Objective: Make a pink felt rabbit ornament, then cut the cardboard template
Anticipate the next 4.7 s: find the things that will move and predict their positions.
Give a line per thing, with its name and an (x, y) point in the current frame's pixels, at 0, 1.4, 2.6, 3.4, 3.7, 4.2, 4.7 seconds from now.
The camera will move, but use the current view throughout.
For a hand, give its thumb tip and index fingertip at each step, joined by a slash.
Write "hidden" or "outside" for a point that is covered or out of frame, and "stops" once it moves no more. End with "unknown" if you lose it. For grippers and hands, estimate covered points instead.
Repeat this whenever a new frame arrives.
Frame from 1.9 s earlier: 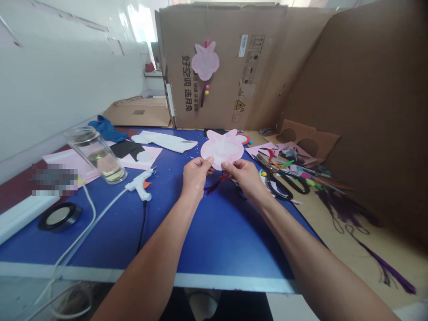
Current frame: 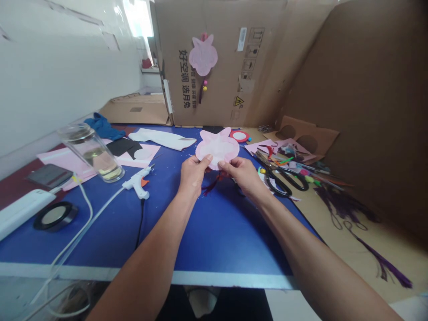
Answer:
pink felt rabbit ornament with orange bead and tassel: (217, 148) (222, 145) (218, 153) (222, 155) (225, 159) (224, 160) (227, 156)
left hand: (217, 153)/(212, 156) (219, 155)/(213, 161) (219, 154)/(214, 154) (224, 158)/(219, 158) (225, 161)/(221, 161) (224, 157)/(220, 159) (224, 155)/(219, 166)
right hand: (217, 162)/(222, 170) (224, 155)/(226, 162) (234, 148)/(234, 155) (235, 149)/(237, 155) (233, 151)/(234, 155) (232, 152)/(233, 157) (236, 149)/(237, 153)

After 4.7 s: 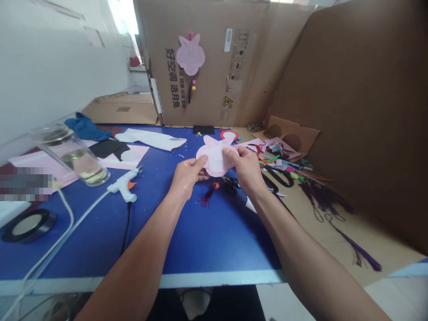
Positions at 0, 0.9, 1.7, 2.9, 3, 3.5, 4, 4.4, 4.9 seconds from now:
pink felt rabbit ornament with orange bead and tassel: (215, 156) (211, 147) (216, 143) (212, 144) (213, 144) (213, 145) (213, 145) (211, 146) (209, 148)
left hand: (212, 155)/(208, 166) (213, 157)/(208, 163) (204, 149)/(202, 160) (212, 161)/(206, 164) (212, 161)/(206, 164) (212, 163)/(206, 164) (208, 158)/(204, 164) (202, 151)/(198, 162) (197, 146)/(195, 158)
right hand: (224, 149)/(225, 153) (217, 152)/(217, 153) (216, 153)/(221, 158) (213, 156)/(218, 159) (213, 156)/(218, 159) (213, 156)/(218, 159) (214, 155)/(218, 160) (213, 156)/(217, 160) (210, 158)/(216, 163)

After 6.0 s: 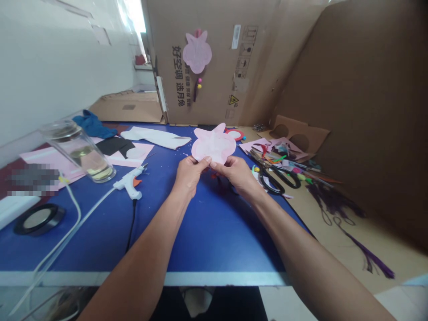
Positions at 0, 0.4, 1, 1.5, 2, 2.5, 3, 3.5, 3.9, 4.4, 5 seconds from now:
pink felt rabbit ornament with orange bead and tassel: (214, 146) (217, 148) (211, 152) (211, 155) (211, 155) (210, 154) (210, 154) (210, 154) (209, 154) (211, 156) (213, 162)
left hand: (214, 157)/(211, 158) (217, 157)/(212, 155) (205, 147)/(203, 153) (206, 149)/(204, 155) (205, 148)/(204, 155) (204, 148)/(202, 154) (204, 148)/(202, 154) (202, 148)/(202, 153) (202, 148)/(200, 153) (206, 149)/(204, 155) (210, 152)/(207, 155)
right hand: (207, 164)/(214, 170) (218, 155)/(220, 157) (220, 152)/(221, 162) (225, 149)/(227, 153) (233, 142)/(230, 154) (237, 138)/(230, 152) (231, 146)/(230, 155) (237, 138)/(230, 151) (226, 148)/(228, 155) (229, 144)/(226, 151) (223, 152)/(225, 156)

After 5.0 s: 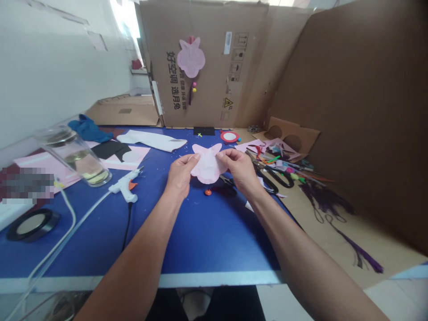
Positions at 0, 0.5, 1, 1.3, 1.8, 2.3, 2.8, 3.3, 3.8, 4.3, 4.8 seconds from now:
pink felt rabbit ornament with orange bead and tassel: (207, 164) (185, 151) (189, 156) (191, 157) (191, 158) (203, 167) (212, 174) (213, 179) (213, 178) (213, 177) (214, 180)
green pipe cleaner loop: (217, 165) (217, 165) (217, 165) (214, 163) (212, 158) (216, 145) (208, 152) (203, 155) (215, 150) (214, 156) (211, 161)
left hand: (203, 154)/(201, 157) (173, 142)/(172, 147) (179, 145)/(178, 148) (181, 145)/(181, 149) (181, 146)/(180, 151) (201, 154)/(196, 155) (208, 161)/(203, 161) (214, 164)/(210, 166) (215, 164)/(211, 166) (214, 164)/(213, 165) (217, 167)/(215, 167)
right hand: (216, 154)/(219, 158) (230, 142)/(230, 149) (223, 163)/(219, 162) (221, 163)/(219, 164) (223, 157)/(221, 160) (226, 145)/(228, 145) (214, 156)/(214, 155) (212, 159)/(210, 156) (220, 153)/(220, 147) (220, 156)/(218, 154) (216, 160)/(212, 162)

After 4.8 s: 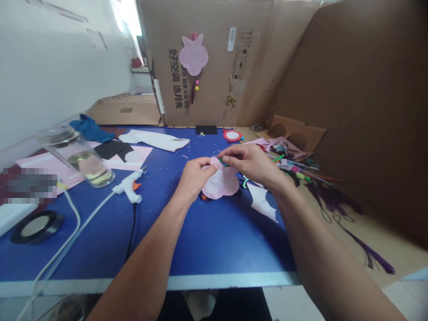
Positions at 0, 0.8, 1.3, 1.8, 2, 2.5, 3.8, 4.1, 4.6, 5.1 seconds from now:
green pipe cleaner loop: (223, 161) (221, 159) (225, 150) (224, 159) (221, 160) (219, 158) (219, 155) stops
right hand: (222, 160)/(217, 162) (219, 159)/(220, 162) (227, 149)/(230, 154) (227, 157)/(224, 157) (225, 158)/(220, 159) (223, 154)/(220, 156) (220, 162)/(224, 163) (218, 161)/(223, 164) stops

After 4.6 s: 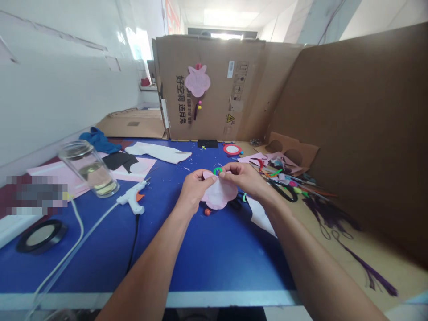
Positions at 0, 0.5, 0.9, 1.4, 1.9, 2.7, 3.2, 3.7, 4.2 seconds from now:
pink felt rabbit ornament with orange bead and tassel: (219, 191) (218, 192) (218, 191) (218, 191) (218, 186) (210, 171) (205, 173) (206, 187) (204, 189)
green pipe cleaner loop: (218, 170) (218, 170) (217, 171) (217, 171) (219, 166) (219, 162) (219, 165) (228, 158) (228, 160)
left hand: (219, 177)/(214, 178) (219, 178)/(216, 178) (220, 178)/(216, 178) (222, 177)/(217, 179) (215, 171)/(213, 172) (195, 163)/(214, 173) (199, 174)/(202, 168) (204, 186)/(203, 183) (196, 189)/(194, 186)
right hand: (218, 176)/(222, 178) (218, 174)/(222, 179) (218, 174)/(222, 177) (218, 176)/(222, 179) (222, 171)/(225, 175) (224, 163)/(221, 167) (223, 168)/(221, 171) (230, 162)/(230, 165) (229, 162)/(231, 167)

